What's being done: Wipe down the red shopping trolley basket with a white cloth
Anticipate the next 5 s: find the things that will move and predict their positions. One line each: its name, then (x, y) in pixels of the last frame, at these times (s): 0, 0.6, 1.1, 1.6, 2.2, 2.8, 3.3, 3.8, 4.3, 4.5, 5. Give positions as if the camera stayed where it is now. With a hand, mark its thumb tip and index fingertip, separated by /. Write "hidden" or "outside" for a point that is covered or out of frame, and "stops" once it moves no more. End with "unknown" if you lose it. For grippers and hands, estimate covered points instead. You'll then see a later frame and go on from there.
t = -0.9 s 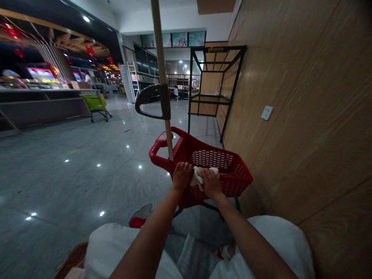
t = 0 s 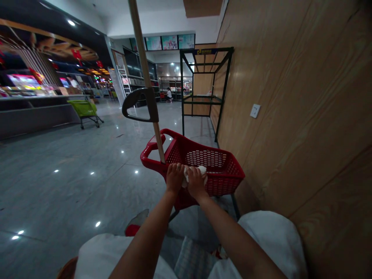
red shopping trolley: (194, 167) (200, 170) (199, 167) (188, 161) (181, 158) stops
white cloth: (194, 174) (227, 178) (206, 175) (221, 180) (194, 185) (190, 186) (193, 188) (203, 180) (199, 182) (194, 186) (189, 188)
left hand: (183, 171)/(185, 168) (192, 176)/(193, 167) (192, 174)/(191, 166) (169, 159)/(171, 151) (185, 175)/(185, 172) (181, 193)/(184, 181) (187, 189)/(187, 184) (189, 192)/(185, 188) (186, 194)/(182, 190) (185, 190)/(183, 189) (183, 187)/(184, 188)
right hand: (188, 176)/(185, 167) (223, 179)/(220, 172) (205, 176)/(200, 167) (222, 180)/(216, 172) (194, 187)/(187, 181) (191, 188)/(184, 182) (191, 189)/(185, 184) (201, 186)/(195, 180) (198, 189)/(195, 179) (191, 195)/(190, 183) (186, 193)/(186, 186)

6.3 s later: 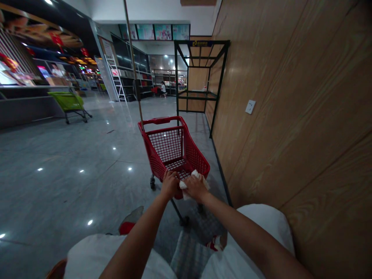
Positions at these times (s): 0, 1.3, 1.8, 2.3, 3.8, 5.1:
red shopping trolley: (174, 157) (175, 158) (176, 159) (177, 163) (196, 164) (196, 163)
white cloth: (192, 183) (203, 176) (204, 176) (200, 186) (206, 170) (184, 181)
left hand: (182, 188)/(181, 186) (186, 191)/(183, 189) (190, 193)/(185, 190) unknown
right hand: (184, 187)/(184, 181) (199, 182)/(196, 178) (202, 182)/(197, 179) (194, 187)/(189, 184) (203, 172)/(200, 166) (186, 181)/(180, 174)

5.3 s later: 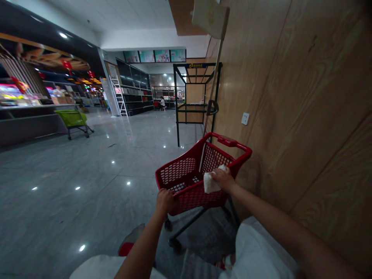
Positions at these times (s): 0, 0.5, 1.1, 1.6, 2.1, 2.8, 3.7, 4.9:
white cloth: (213, 179) (188, 192) (221, 176) (192, 191) (226, 172) (229, 170) (203, 187) (199, 188)
left hand: (177, 200)/(174, 197) (175, 199)/(175, 197) (180, 198)/(178, 197) (176, 200)/(174, 200) (171, 198)/(170, 196) (183, 193)/(186, 186) (177, 195)/(180, 185) (177, 195)/(181, 188)
right hand: (213, 178)/(208, 175) (176, 198)/(176, 192) (210, 179)/(210, 175) (187, 194)/(184, 189) (217, 174)/(217, 172) (227, 176)/(219, 171) (190, 187)/(188, 184) (189, 193)/(185, 186)

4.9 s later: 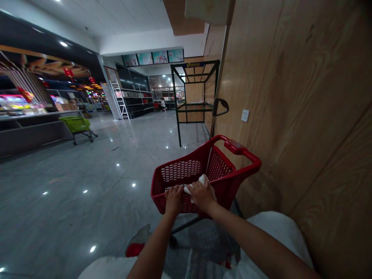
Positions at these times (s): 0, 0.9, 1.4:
white cloth: (201, 188) (237, 172) (249, 166)
left hand: (180, 195)/(183, 188) (176, 195)/(180, 188) (180, 188)/(179, 186)
right hand: (191, 193)/(187, 186) (220, 175)/(218, 175) (244, 162)/(245, 163)

